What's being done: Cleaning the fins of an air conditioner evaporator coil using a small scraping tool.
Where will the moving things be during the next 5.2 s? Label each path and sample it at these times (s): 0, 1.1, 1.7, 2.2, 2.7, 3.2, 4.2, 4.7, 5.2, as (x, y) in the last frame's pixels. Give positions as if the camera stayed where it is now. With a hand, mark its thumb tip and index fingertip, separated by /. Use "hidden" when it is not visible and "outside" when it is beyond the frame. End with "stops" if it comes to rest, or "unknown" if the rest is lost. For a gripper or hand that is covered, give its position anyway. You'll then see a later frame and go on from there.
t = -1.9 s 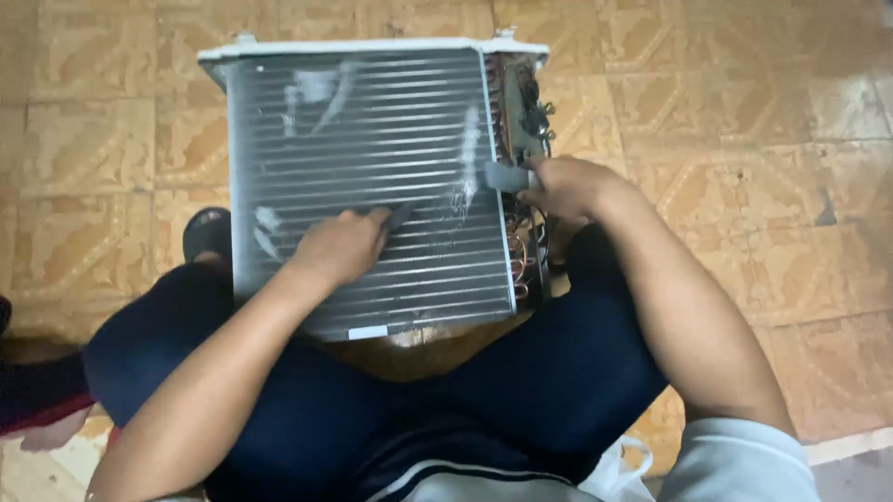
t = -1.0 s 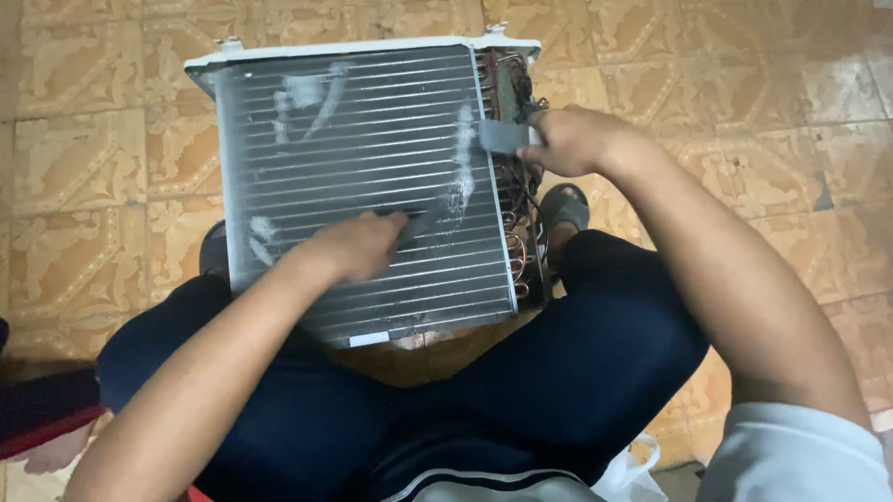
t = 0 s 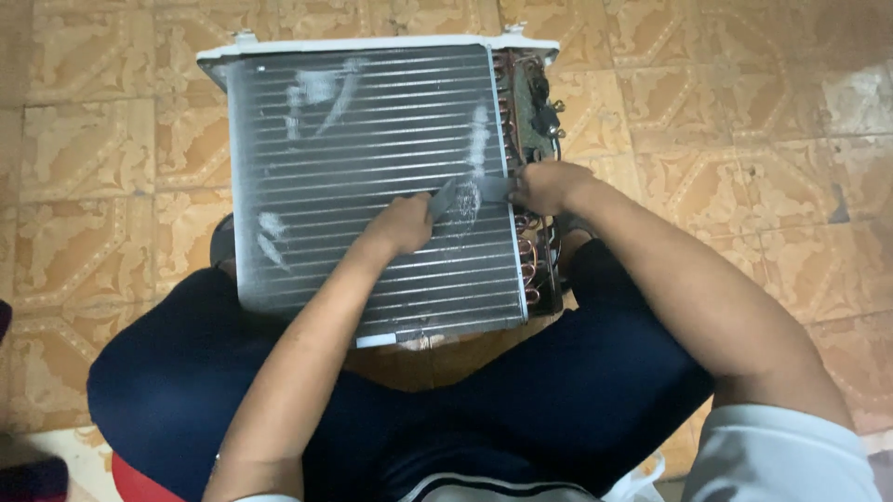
gray metal scraper: (440, 202) (435, 178) (442, 193) (447, 203) (450, 196) stops
gray scraper with white band: (500, 188) (495, 195) (496, 181) (501, 186) (504, 187) (504, 185) (500, 184) (499, 187) (486, 165)
left hand: (427, 221)/(428, 211) (418, 191)/(429, 167) (435, 214)/(437, 186) (433, 230)/(441, 195) (434, 224)/(439, 186) (437, 225)/(435, 185) (442, 222)/(441, 190) stops
right hand: (514, 203)/(524, 204) (509, 203)/(515, 202) (506, 196)/(510, 175) (519, 208)/(520, 189) (520, 208)/(526, 187) (510, 207)/(529, 196) (507, 206)/(525, 196) (508, 207)/(526, 199) (495, 190)/(502, 176)

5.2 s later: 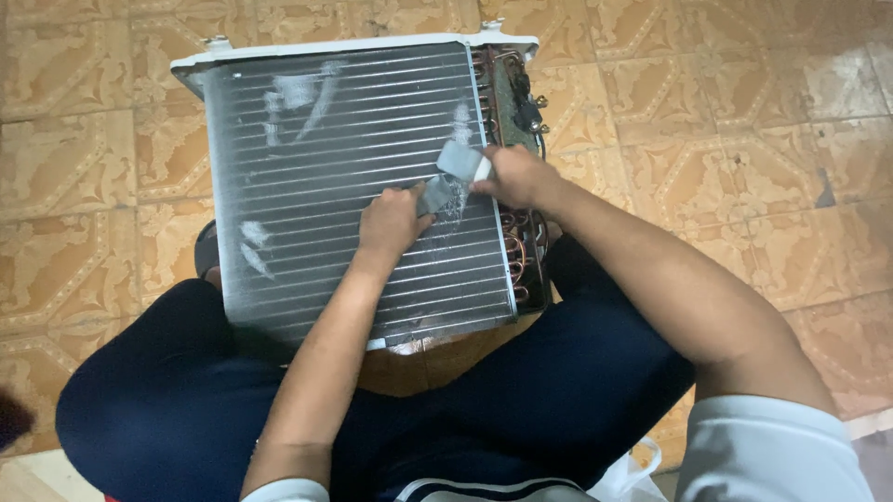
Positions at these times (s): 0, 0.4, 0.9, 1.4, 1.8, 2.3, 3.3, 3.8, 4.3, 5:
gray scraper with white band: (466, 163) (481, 189) (480, 187) (477, 187) (488, 169) (484, 157) (489, 174) (489, 156) (494, 175) (479, 187)
left hand: (427, 222)/(422, 191) (427, 224)/(423, 192) (432, 224)/(431, 192) (437, 226)/(425, 205) (436, 227)/(425, 210) (435, 227)/(429, 201) (436, 229)/(428, 195) (435, 228)/(427, 197) (435, 222)/(421, 198) (433, 223)/(428, 193)
right hand: (475, 188)/(482, 174) (495, 210)/(506, 202) (492, 206)/(507, 197) (492, 205)/(506, 192) (493, 193)/(513, 173) (482, 185)/(505, 163) (493, 200)/(510, 175) (491, 182)/(520, 172) (498, 205)/(515, 179) (493, 204)/(505, 192)

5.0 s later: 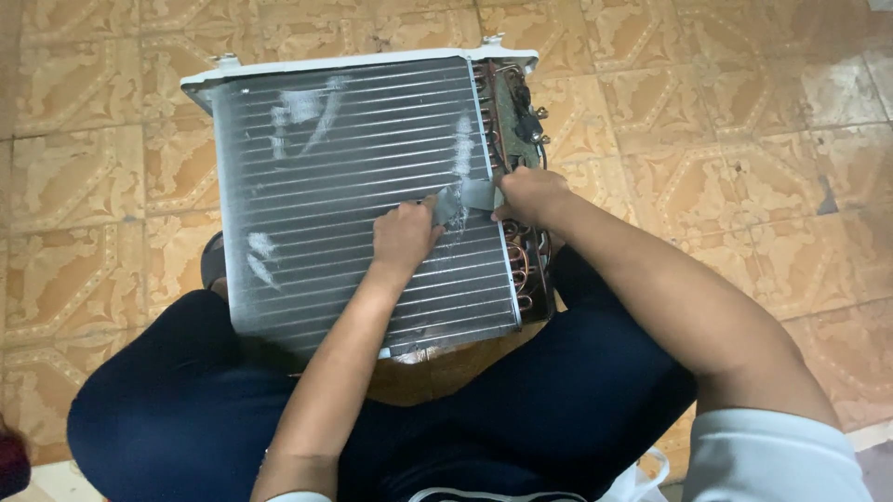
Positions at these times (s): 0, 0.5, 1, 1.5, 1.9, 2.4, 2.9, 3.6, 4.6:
gray metal scraper: (444, 206) (445, 207) (417, 189) (429, 212) (424, 194) (421, 211) (426, 211) stops
left hand: (438, 231)/(432, 202) (437, 233)/(434, 203) (418, 211)/(407, 189) (426, 233)/(420, 209) (427, 220)/(420, 192) (420, 233)/(415, 207) (421, 234)/(415, 207) (427, 238)/(421, 213) (431, 236)/(423, 210)
right hand: (497, 212)/(509, 201) (496, 215)/(510, 209) (492, 209)/(498, 192) (489, 223)/(500, 214) (475, 219)/(480, 204) (485, 220)/(486, 199) (485, 216)/(494, 209) stops

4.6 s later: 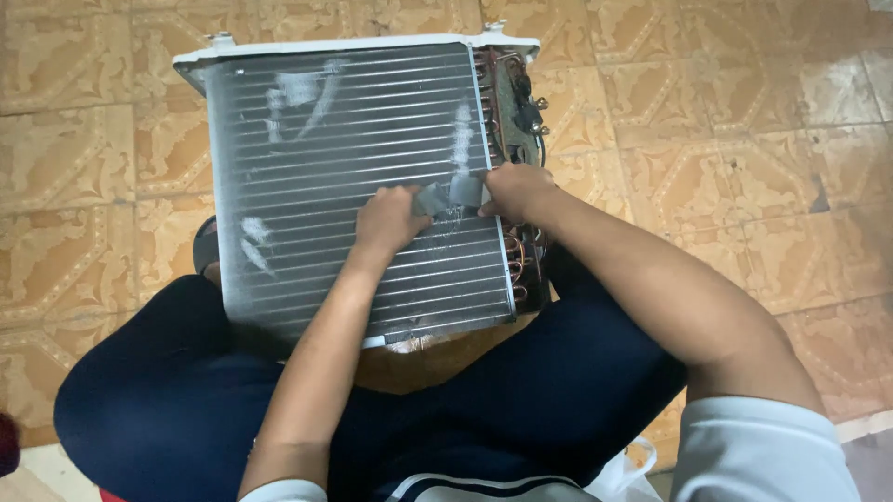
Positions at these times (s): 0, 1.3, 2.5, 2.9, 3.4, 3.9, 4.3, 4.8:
gray metal scraper: (427, 201) (426, 200) (426, 197) (408, 179) (430, 195) (431, 194) stops
gray scraper with white band: (470, 191) (471, 191) (469, 188) (475, 165) (478, 182) (476, 180) stops
left hand: (428, 225)/(420, 198) (424, 223)/(416, 193) (422, 221)/(415, 193) (408, 201)/(397, 174) (428, 217)/(422, 189) (426, 219)/(421, 190) (428, 213)/(421, 183) (431, 214)/(423, 183)
right hand: (484, 207)/(496, 202) (488, 206)/(497, 198) (481, 207)/(491, 194) (479, 196)/(493, 173) (494, 206)/(497, 182) (487, 206)/(493, 179) (489, 196)/(494, 170) (479, 204)/(490, 182)

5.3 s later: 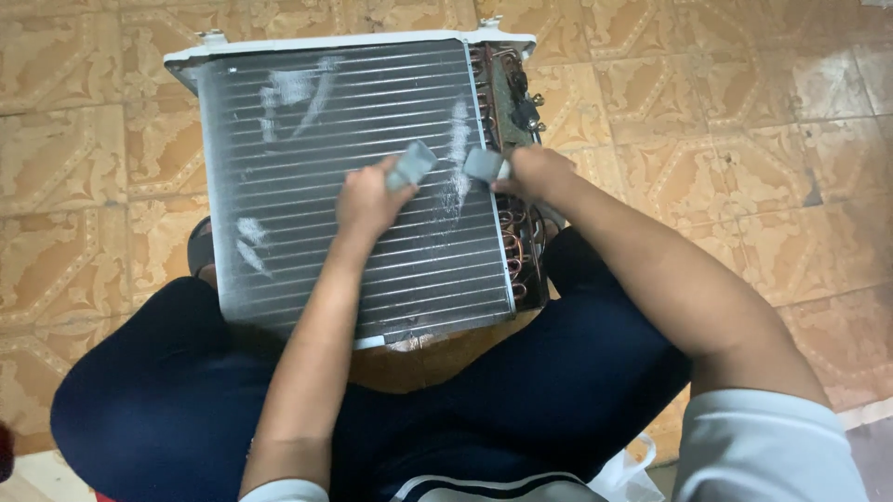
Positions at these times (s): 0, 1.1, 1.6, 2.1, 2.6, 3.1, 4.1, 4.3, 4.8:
gray metal scraper: (410, 166) (422, 184) (426, 191) (418, 163) (421, 189) (417, 181) (426, 194) stops
gray scraper with white band: (488, 166) (482, 160) (471, 178) (479, 147) (478, 181) (470, 165) (477, 184) stops
left hand: (412, 191)/(401, 164) (420, 211)/(413, 179) (424, 214)/(417, 183) (420, 193)/(410, 159) (414, 213)/(410, 184) (412, 206)/(405, 175) (419, 217)/(418, 190) stops
right hand: (486, 194)/(509, 178) (487, 191)/(498, 167) (485, 197)/(487, 176) (479, 173)/(491, 153) (492, 199)/(490, 173) (479, 188)/(484, 165) (491, 207)/(495, 182) (490, 206)/(497, 181) (488, 206)/(504, 188)

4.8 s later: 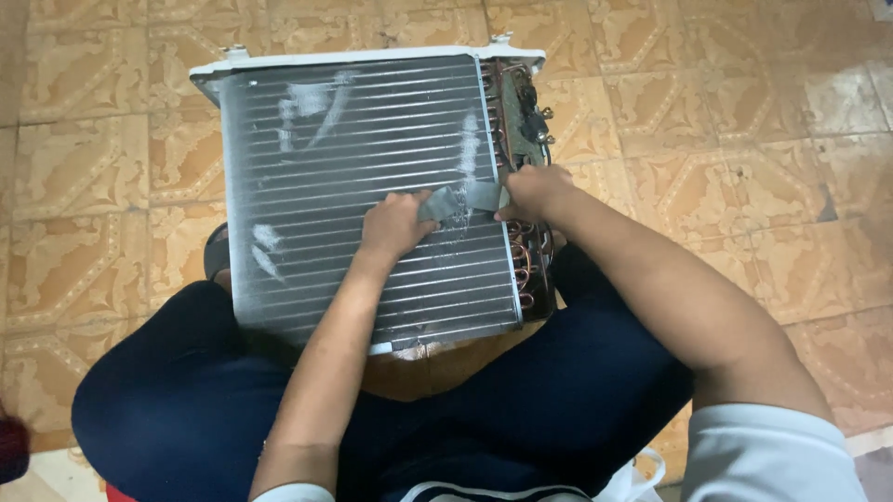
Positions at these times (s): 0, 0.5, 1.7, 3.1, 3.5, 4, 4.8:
gray scraper with white band: (487, 197) (487, 195) (485, 197) (484, 183) (487, 185) (490, 95) (485, 151)
right hand: (496, 214)/(513, 197) (499, 213)/(515, 196) (503, 210)/(511, 204) (498, 202)/(508, 189) (500, 206)/(513, 192) (489, 130)/(513, 100) (486, 176)/(510, 164)

